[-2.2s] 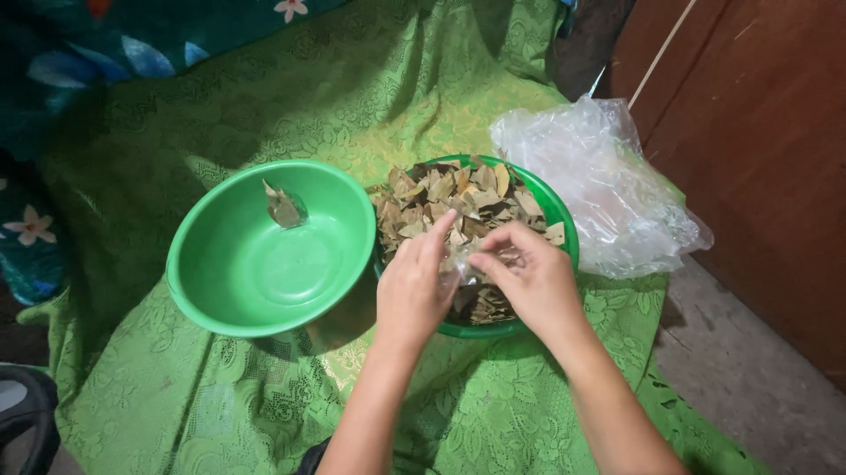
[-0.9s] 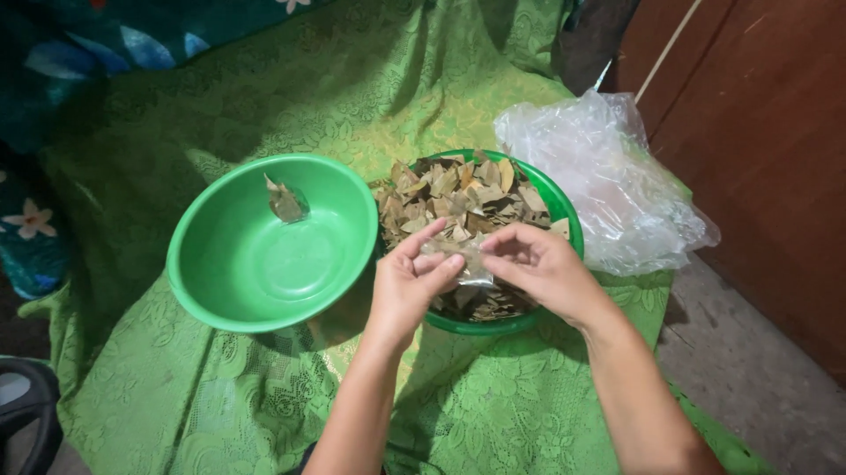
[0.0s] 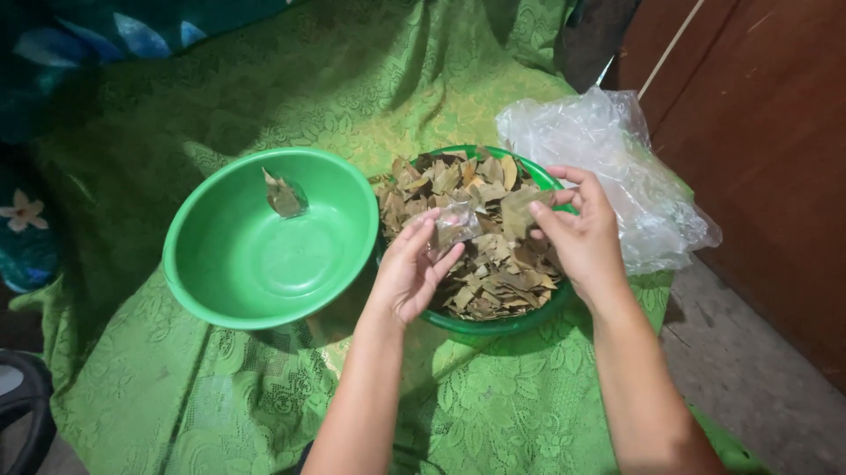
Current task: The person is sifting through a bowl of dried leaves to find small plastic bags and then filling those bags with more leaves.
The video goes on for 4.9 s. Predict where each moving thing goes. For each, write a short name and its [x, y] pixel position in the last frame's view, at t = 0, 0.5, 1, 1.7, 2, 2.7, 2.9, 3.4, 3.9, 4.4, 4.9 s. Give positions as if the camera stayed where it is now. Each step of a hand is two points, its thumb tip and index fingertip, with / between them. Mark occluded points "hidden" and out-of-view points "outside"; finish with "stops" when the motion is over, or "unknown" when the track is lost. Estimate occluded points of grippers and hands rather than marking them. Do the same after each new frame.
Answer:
small clear plastic bag: [453, 226] [454, 226] [459, 228] [471, 234] [475, 235] [470, 233] [461, 235] [421, 212] [434, 209] [444, 214] [445, 216]
dried olive-green leaf: [521, 211] [498, 211] [479, 226] [475, 236] [478, 236] [470, 235] [461, 236] [421, 212] hidden hidden hidden
left hand: [431, 224]/[439, 214] [440, 222]/[446, 211] [445, 226]/[447, 212] [462, 235]/[463, 220] [465, 237]/[465, 220] [467, 237]/[467, 225] [466, 232]/[466, 224] [417, 207]/[410, 214] [425, 208]/[423, 202] [431, 212]/[433, 203] [435, 213]/[437, 203]
right hand: [535, 209]/[551, 174] [515, 214]/[530, 198] [501, 227]/[502, 212] [497, 238]/[506, 221] [495, 232]/[504, 222] [481, 236]/[508, 195] [477, 230]/[492, 191] [454, 230]/[448, 218] [504, 208]/[501, 195] [519, 207]/[508, 198] [523, 202]/[511, 192]

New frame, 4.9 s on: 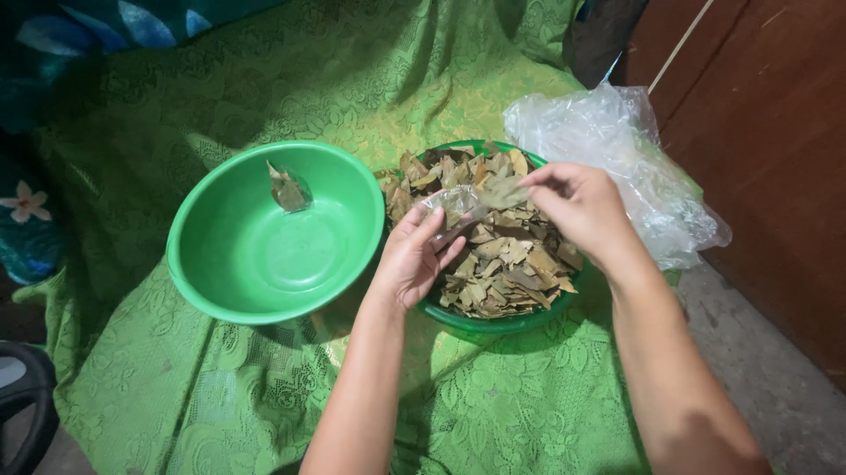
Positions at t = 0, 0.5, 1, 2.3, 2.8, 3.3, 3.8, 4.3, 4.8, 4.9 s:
small clear plastic bag: [452, 210] [457, 209] [456, 212] [449, 204] [461, 211] [466, 212] [462, 213] stops
dried olive-green leaf: [502, 194] [495, 197] [469, 209] hidden hidden hidden hidden hidden hidden hidden
dried olive-green leaf: hidden hidden hidden [496, 176] [494, 204] [491, 198] [493, 201] [484, 214] [478, 216] [476, 217]
left hand: [442, 207]/[444, 196] [447, 210]/[448, 200] [444, 209]/[446, 197] [432, 204]/[435, 195] [447, 208]/[449, 209] [449, 211]/[452, 211] [446, 212]/[452, 208] [460, 217]/[461, 212] stops
right hand: [533, 196]/[520, 187] [522, 193]/[511, 187] [494, 208]/[489, 198] [513, 187]/[505, 179] [509, 192]/[497, 188] [510, 198]/[510, 187] [516, 199]/[513, 190] [502, 208]/[500, 197] [485, 209]/[498, 172] [482, 209]/[494, 173]

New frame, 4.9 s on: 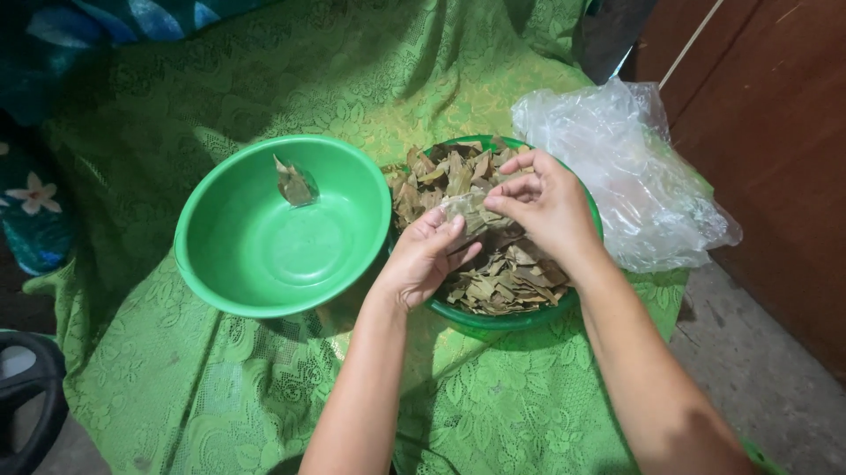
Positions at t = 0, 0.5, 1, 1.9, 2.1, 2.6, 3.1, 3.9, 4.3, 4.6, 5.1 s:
small clear plastic bag: [471, 216] [467, 221] [445, 208] [458, 210] [459, 213] [461, 210] [461, 209] [465, 215] [462, 214] [460, 215] [456, 214]
dried olive-brown leaf: hidden hidden hidden [490, 176] [474, 190] [500, 177] [495, 184] [485, 191] [474, 206] hidden hidden
left hand: [465, 215]/[461, 210] [458, 211]/[462, 201] [436, 200]/[439, 193] [442, 205]/[448, 195] [447, 207]/[454, 199] [448, 208]/[454, 203] [447, 206]/[455, 200] [454, 207]/[461, 199] [455, 208]/[462, 192] stops
right hand: [488, 207]/[501, 171] [482, 205]/[474, 174] [479, 259]/[474, 249] [502, 180]/[504, 161] [487, 188]/[490, 173] [515, 167]/[518, 156] [513, 179]/[515, 164] [502, 180]/[500, 165] [493, 202]/[488, 194] [477, 212]/[485, 210] [471, 212]/[474, 218]

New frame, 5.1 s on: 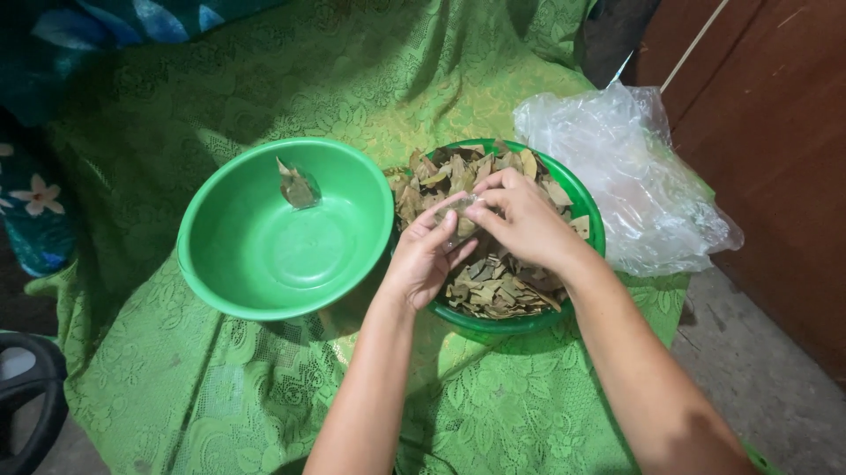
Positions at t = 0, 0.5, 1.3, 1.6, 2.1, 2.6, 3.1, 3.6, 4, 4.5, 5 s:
small clear plastic bag: [459, 218] [455, 215] [451, 189] [450, 191] [452, 192] [460, 202] [465, 205] [479, 205] stops
dried tan leaf: hidden hidden hidden hidden hidden hidden [523, 172] [527, 187] [517, 190] [510, 190] [499, 193]
left hand: [456, 211]/[464, 194] [448, 205]/[453, 192] [442, 191]/[441, 183] [440, 190]/[438, 184] [444, 191]/[441, 187] [446, 186]/[450, 181] [454, 192]/[461, 181] [471, 200]/[469, 184] stops
right hand: [474, 216]/[477, 221] [472, 206]/[473, 193] [496, 345]/[481, 312] [506, 239]/[511, 204] [532, 218]/[528, 209] [495, 208]/[497, 173] [524, 178]/[532, 150] [524, 190]/[519, 170] [526, 189]/[518, 176] [519, 186]/[508, 173] [508, 188]/[511, 176]

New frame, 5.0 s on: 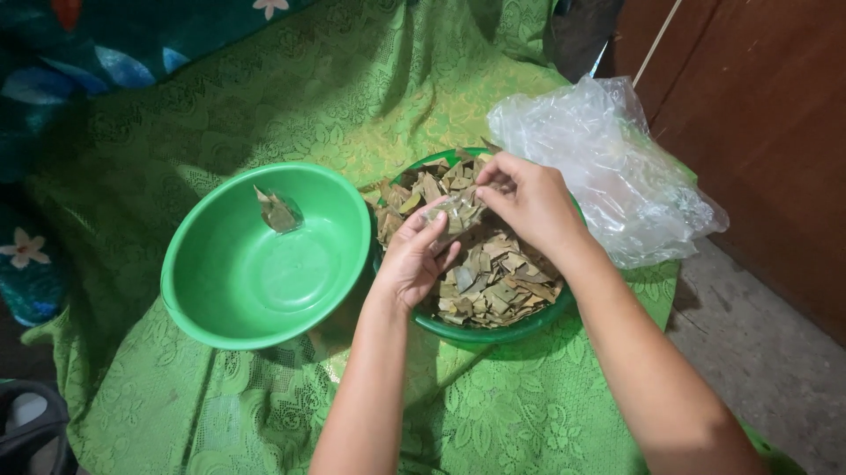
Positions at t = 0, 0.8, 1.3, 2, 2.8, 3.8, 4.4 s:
small clear plastic bag: [455, 214] [451, 212] [447, 213] [448, 218] [435, 209] [418, 200] [440, 206]
dried tan leaf: [469, 199] [475, 189] [470, 192] [459, 216] hidden hidden hidden
left hand: [447, 212]/[447, 197] [443, 211]/[444, 198] [442, 209]/[443, 196] [448, 211]/[447, 198] [430, 206]/[433, 194] [403, 201]/[393, 180] [423, 209]/[417, 190]
right hand: [479, 194]/[479, 181] [480, 184]/[483, 170] [480, 187]/[483, 175] [470, 202]/[465, 196] [478, 192]/[463, 158] [463, 238]/[460, 222] [498, 168]/[503, 160]

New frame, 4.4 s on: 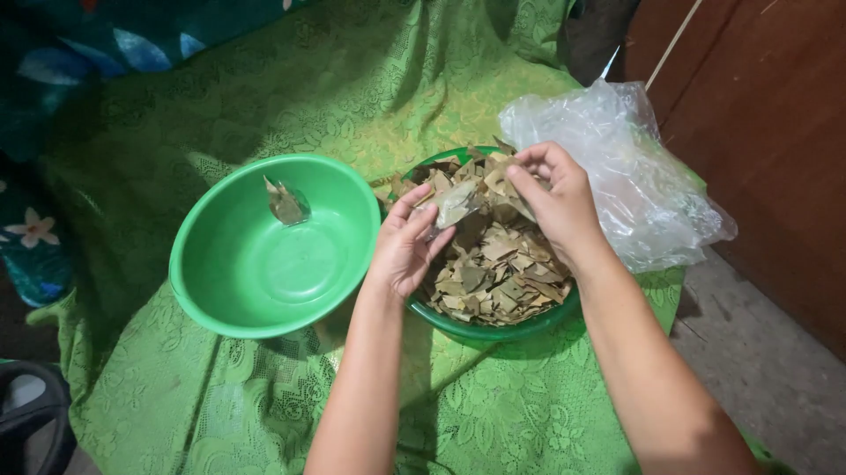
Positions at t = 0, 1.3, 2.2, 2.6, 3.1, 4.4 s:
dried pale beige leaf: [504, 182] [479, 211] [480, 209] [472, 215] [464, 211] [455, 214]
left hand: [434, 206]/[428, 187] [442, 211]/[432, 184] [445, 212]/[434, 181] [450, 214]/[434, 178] [455, 221]/[417, 174] [447, 212]/[424, 179]
right hand: [512, 168]/[517, 160] [489, 214]/[486, 204] [495, 199]/[490, 164] [477, 214]/[485, 175] [472, 215]/[487, 171] [468, 215]/[470, 169]

